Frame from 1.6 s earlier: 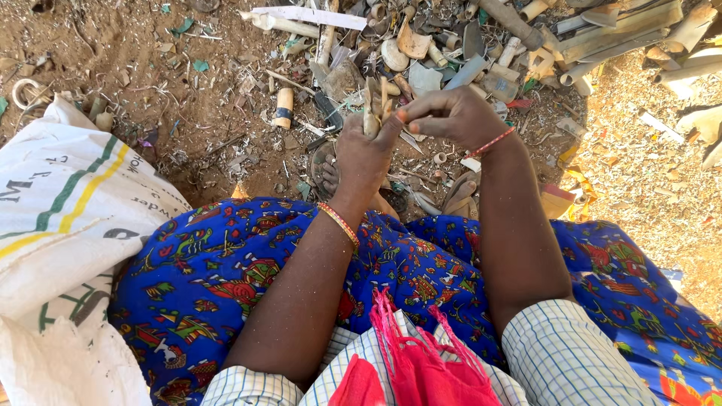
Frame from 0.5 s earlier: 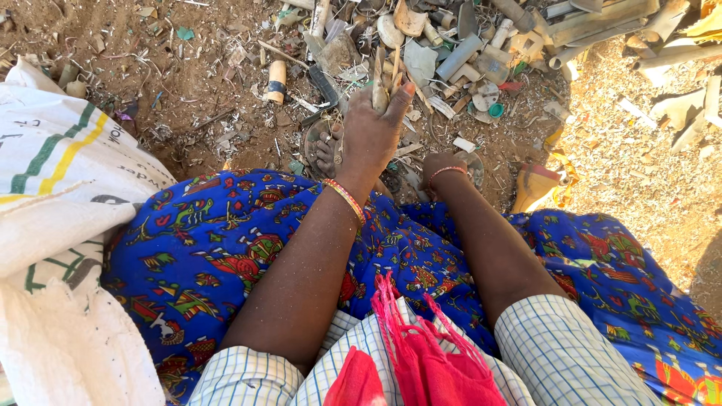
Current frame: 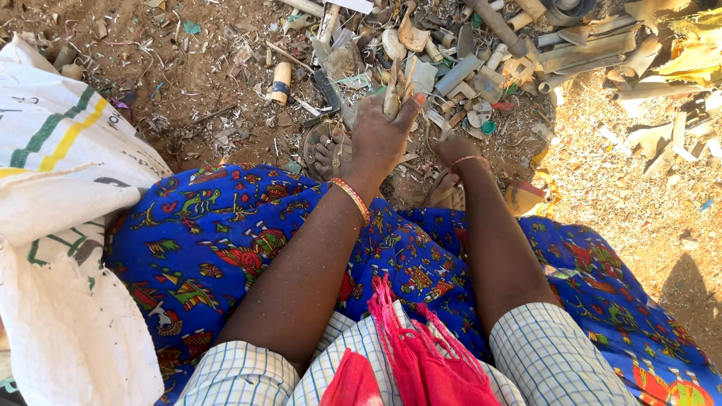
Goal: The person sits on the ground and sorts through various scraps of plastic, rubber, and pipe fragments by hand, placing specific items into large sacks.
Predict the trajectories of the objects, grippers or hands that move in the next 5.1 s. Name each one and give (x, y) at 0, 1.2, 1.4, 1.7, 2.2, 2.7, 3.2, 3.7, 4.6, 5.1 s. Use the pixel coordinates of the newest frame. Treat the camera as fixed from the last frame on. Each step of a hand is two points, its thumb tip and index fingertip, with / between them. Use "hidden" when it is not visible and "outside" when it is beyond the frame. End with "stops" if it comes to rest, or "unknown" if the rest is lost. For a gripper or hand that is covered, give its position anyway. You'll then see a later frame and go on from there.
bunch of thin plastic scraps: (396, 88) (403, 89) (403, 86) (403, 87) (403, 86) (388, 83) (387, 73) (363, 60) (352, 61) (358, 59)
gray-brown pipe fragments: hidden (422, 135) (422, 127) (470, 100) (481, 94) (428, 111) (412, 79) hidden hidden hidden
left hand: (424, 100)/(405, 94) (433, 101)/(415, 96) (431, 100)/(413, 101) (430, 101)/(411, 96) (427, 100)/(405, 97) (411, 90)/(403, 98) (413, 84)/(405, 99) (406, 68)/(395, 81) (395, 50)/(383, 59) (401, 38)/(393, 50)
right hand: (437, 147)/(445, 152) (414, 157)/(426, 153) (410, 153)/(412, 157) (473, 117)/(472, 118) (492, 109)/(479, 98) (449, 125)/(431, 108) (426, 115)/(409, 71) (425, 106)/(418, 83) (385, 141)/(389, 136) (373, 77)/(368, 51)

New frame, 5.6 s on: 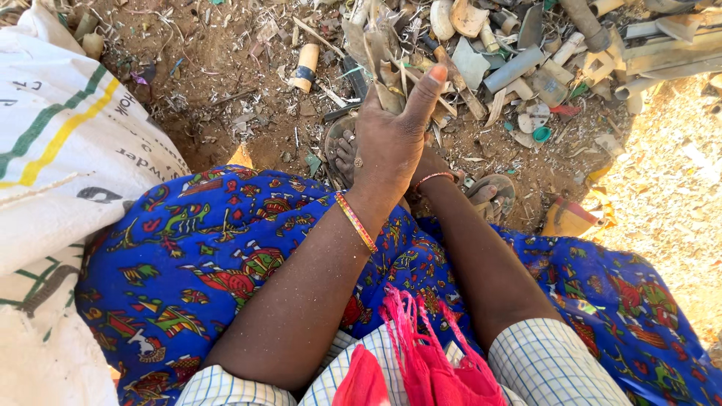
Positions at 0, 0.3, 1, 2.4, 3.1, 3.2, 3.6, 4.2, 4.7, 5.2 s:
bunch of thin plastic scraps: (384, 68) (385, 66) (389, 65) (363, 58) (377, 91) (378, 100) (254, 260) outside outside hidden
bunch of pipe strips with a flat gray shard: hidden hidden (471, 115) (459, 83) (493, 141) (483, 165) (479, 181) outside outside outside
left hand: (439, 75)/(427, 74) (440, 68)/(428, 76) (446, 77)/(434, 88) (411, 62)/(405, 66) (419, 114)/(386, 106) (413, 127)/(365, 125) (344, 293)/(347, 305) outside outside outside
right hand: (395, 145)/(400, 126) (410, 141)/(418, 131) (465, 112)/(467, 115) (447, 94)/(454, 95) (500, 146)/(506, 160) (474, 194)/(485, 183) (464, 208)/(493, 171) outside outside outside

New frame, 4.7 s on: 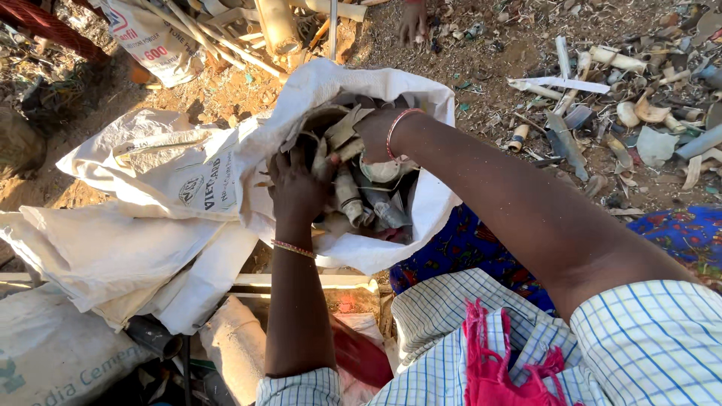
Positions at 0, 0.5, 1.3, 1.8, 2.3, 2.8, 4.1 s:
bunch of pipe strips with a flat gray shard: (355, 124) (359, 145) (380, 101) (380, 101) (380, 101) (380, 101) hidden
white woven sack with green and yellow stripes: (347, 167) (347, 167) (342, 171) (347, 135) (337, 148) (363, 137) (414, 130)
left hand: (338, 160)/(298, 145) (342, 172)/(324, 150) (291, 254)/(305, 282) (258, 166)/(271, 174) (258, 226)/(276, 228) (359, 93)/(344, 81) (645, 164)/(628, 140)
right hand: (364, 150)/(356, 132) (391, 139)/(375, 108) (429, 200)/(473, 214) (400, 83)/(398, 116) (431, 130)/(433, 166) (469, 166)/(473, 185) (653, 184)/(648, 188)

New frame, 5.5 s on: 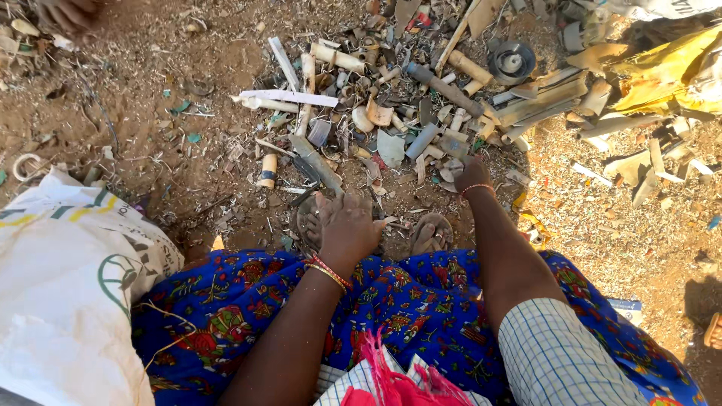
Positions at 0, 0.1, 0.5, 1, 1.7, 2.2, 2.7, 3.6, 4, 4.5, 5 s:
small clear bottle with blue label: (453, 145) (460, 147) (451, 160) (484, 110) (368, 188) (361, 197) (363, 208) (369, 218) stops
small white bottle cap: hidden hidden hidden (506, 84) (346, 186) (340, 173) (346, 188) (354, 198) (356, 195) (354, 195) (347, 199)
left hand: (384, 223)/(367, 200) (384, 224)/(366, 199) (389, 223)/(372, 202) (379, 211)/(369, 200) (340, 196)/(360, 171) (332, 169)/(349, 164) (331, 186)/(360, 175) (348, 195)/(371, 200) (353, 192)/(369, 198) (349, 191)/(369, 190) (343, 192)/(364, 193)
right hand: (459, 170)/(460, 160) (465, 162)/(467, 145) (443, 170)/(451, 160) (503, 154)/(482, 126) (384, 218)/(358, 222) (378, 215)/(343, 210) (387, 215)/(330, 232) (393, 206)/(341, 236) (391, 207)/(344, 229) (383, 206)/(343, 237) (385, 207)/(338, 239)

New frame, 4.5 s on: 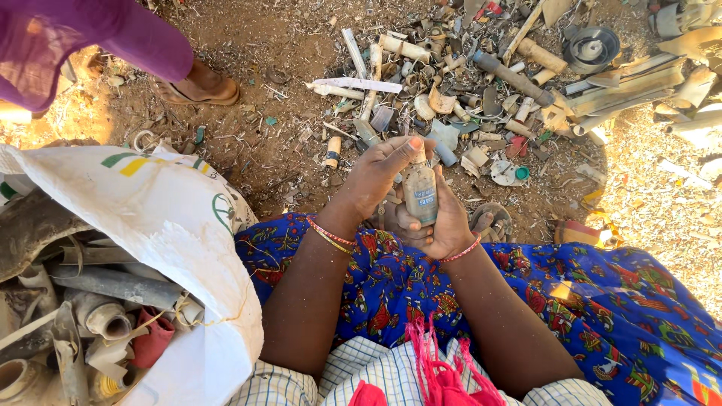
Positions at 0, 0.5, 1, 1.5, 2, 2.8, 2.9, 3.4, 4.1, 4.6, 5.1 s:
small clear bottle with blue label: (421, 191) (417, 189) (418, 191) (428, 196) (423, 184) (440, 167) (440, 168) (449, 166) (430, 171) (437, 161) (440, 160)
small white bottle cap: (417, 151) (411, 153) (414, 155) (424, 155) (415, 152) (412, 160) (412, 160) (408, 163) (391, 147) stops
left hand: (415, 142)/(431, 148) (411, 139)/(428, 148) (419, 143)/(421, 145) (411, 147)/(441, 147) (422, 151)/(437, 152) (412, 176)/(407, 149) (412, 176)/(406, 151) (405, 165)/(407, 157) (388, 143)/(387, 139) stops
right hand: (443, 166)/(403, 192) (446, 165)/(398, 194) (446, 166)/(398, 188) (443, 170)/(410, 202) (443, 185)/(411, 177) (414, 181)/(445, 149) (414, 182)/(446, 149) (444, 182)/(444, 153) (456, 165)/(430, 151) (447, 174)/(445, 139) (449, 175)/(454, 135)

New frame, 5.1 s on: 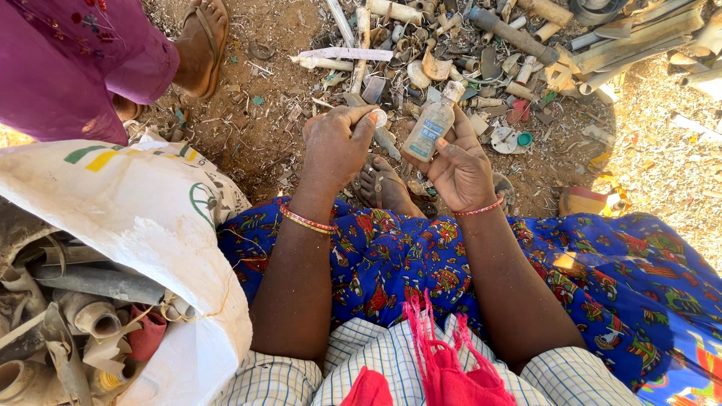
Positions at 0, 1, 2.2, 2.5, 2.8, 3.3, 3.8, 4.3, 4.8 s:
small clear bottle with blue label: (431, 126) (431, 129) (423, 143) (411, 129) (411, 124) (429, 124) (427, 127) (433, 122) (445, 120)
small white bottle cap: (378, 117) (377, 119) (382, 121) (382, 121) (388, 119) (406, 123) (404, 120) (411, 118) (426, 121)
left hand: (374, 115)/(373, 110) (374, 118)/(372, 112) (378, 118)/(376, 113) (379, 118)/(378, 112) (391, 125)/(386, 114) (414, 133)/(406, 117) (409, 130)/(405, 113) (420, 142)/(412, 118) (429, 159)/(420, 108)
right hand: (441, 142)/(446, 97) (445, 146)/(441, 99) (438, 136)/(430, 114) (439, 134)/(429, 113) (433, 135)/(428, 105) (427, 133)/(441, 99) (456, 126)/(434, 110) (455, 127)/(439, 112) (449, 124)/(438, 116)

